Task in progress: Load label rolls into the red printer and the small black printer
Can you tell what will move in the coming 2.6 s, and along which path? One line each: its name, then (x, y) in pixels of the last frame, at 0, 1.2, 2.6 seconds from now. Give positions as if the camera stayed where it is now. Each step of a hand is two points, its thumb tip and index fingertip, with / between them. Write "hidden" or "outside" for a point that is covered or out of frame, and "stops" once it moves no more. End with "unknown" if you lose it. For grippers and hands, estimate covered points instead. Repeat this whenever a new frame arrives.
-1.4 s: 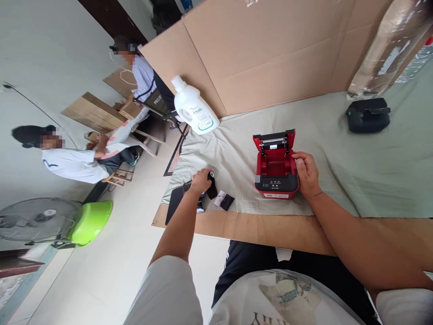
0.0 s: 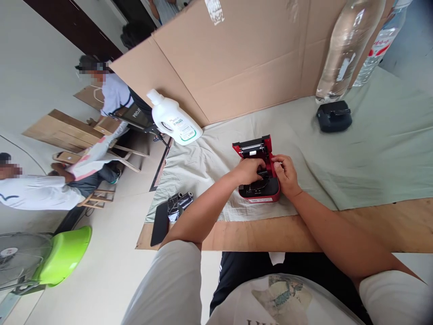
left hand: (260, 179)/(264, 170) (241, 159)/(244, 145) (241, 190)/(237, 168)

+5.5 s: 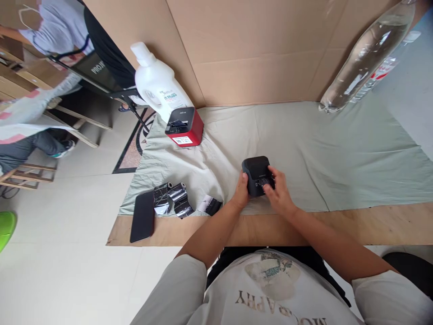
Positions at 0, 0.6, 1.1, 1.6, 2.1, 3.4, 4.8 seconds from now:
small black printer: (258, 175) (264, 178) (262, 179) stops
black label roll: hidden hidden hidden (262, 178) (262, 178) (267, 177) (195, 221)
left hand: (242, 172)/(254, 167) (248, 171)/(256, 170) (246, 171)/(255, 172) (251, 173)/(258, 174) (249, 168)/(258, 174) unknown
right hand: (262, 185)/(268, 165) (260, 190)/(272, 158) (270, 177)/(272, 161) (276, 158)/(275, 165) (263, 175)/(263, 171) (264, 178)/(263, 175) (247, 221)/(244, 220)

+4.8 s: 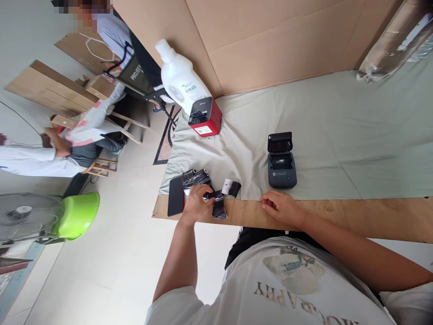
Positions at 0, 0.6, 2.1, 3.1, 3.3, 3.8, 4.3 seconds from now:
small black printer: (281, 167) (281, 167) (285, 168) (284, 169) (283, 169) (309, 141) (382, 92)
white label roll with black end: (230, 188) (263, 187) (284, 162) hidden hidden hidden hidden
left hand: (213, 196)/(213, 192) (260, 189)/(261, 180) (278, 156)/(279, 144) (273, 175)/(278, 167) (258, 170)/(261, 162) (263, 166)/(264, 165) (267, 168)/(269, 168)
right hand: (264, 205)/(261, 204) (265, 204)/(268, 179) (285, 184)/(280, 177) (274, 184)/(282, 165) (268, 182)/(280, 159) (295, 157)/(306, 132) (355, 111)/(382, 88)

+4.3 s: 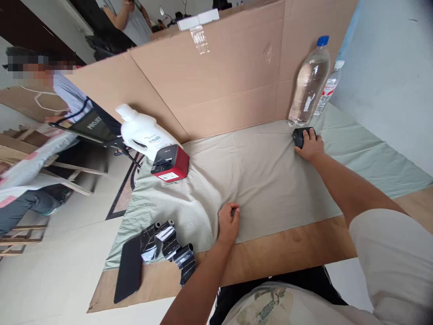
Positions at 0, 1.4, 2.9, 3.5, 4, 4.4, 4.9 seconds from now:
red printer with black lid: (170, 163) (225, 177) (245, 194) (244, 194) (246, 198) stops
left hand: (236, 208)/(238, 207) (230, 183)/(201, 163) (226, 194)/(225, 178) (231, 200)/(222, 183) unknown
right hand: (294, 148)/(305, 132) (267, 196)/(269, 182) (246, 215)/(251, 204) (245, 214)/(252, 203) (249, 219)/(258, 190) (252, 217)/(257, 191) (253, 216)/(256, 192)

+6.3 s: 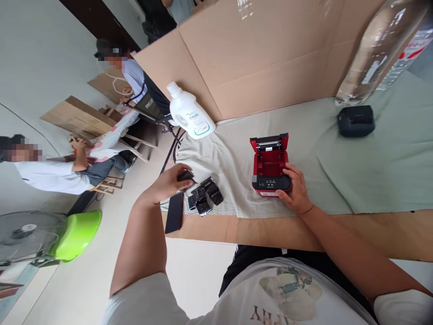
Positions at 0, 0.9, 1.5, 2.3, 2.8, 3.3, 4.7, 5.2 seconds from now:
red printer with black lid: (271, 172) (270, 171) (271, 171) (272, 170) (271, 170) (270, 175) (209, 136) (209, 136)
black label roll: (185, 176) (274, 165) (270, 171) hidden hidden hidden hidden hidden
left hand: (190, 185)/(191, 175) (275, 170)/(276, 165) (263, 153)/(262, 138) (260, 183)/(263, 172) (259, 182)/(263, 173) (258, 185)/(259, 171) (239, 146)/(238, 145) (282, 189)/(285, 177)
right hand: (276, 190)/(282, 170) (271, 192)/(273, 181) (272, 192)/(273, 188) (269, 192)/(281, 169) (270, 192)/(281, 172) (292, 173)/(284, 169) (275, 182)/(272, 175) (317, 167)/(325, 153)

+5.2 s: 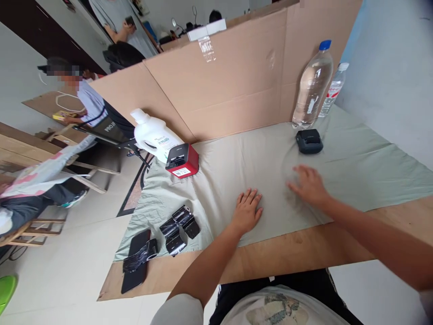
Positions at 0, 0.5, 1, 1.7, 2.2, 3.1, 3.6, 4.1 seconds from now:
small black printer: (309, 141) (304, 141) (236, 197) (247, 200) (248, 201) (249, 211) stops
white label roll with black end: hidden hidden hidden hidden hidden (251, 203) (251, 203) (214, 218)
left hand: (260, 209)/(262, 197) (260, 208)/(261, 198) (226, 191)/(232, 182) (239, 194)/(245, 189) (238, 193)/(242, 187) (240, 195)/(236, 195) (254, 204)/(253, 202) (215, 219)/(216, 215)
right hand: (287, 183)/(292, 170) (295, 142)/(316, 135) (238, 213)/(251, 182) (249, 202)/(258, 178) (251, 204)/(257, 179) (257, 190)/(260, 196) stops

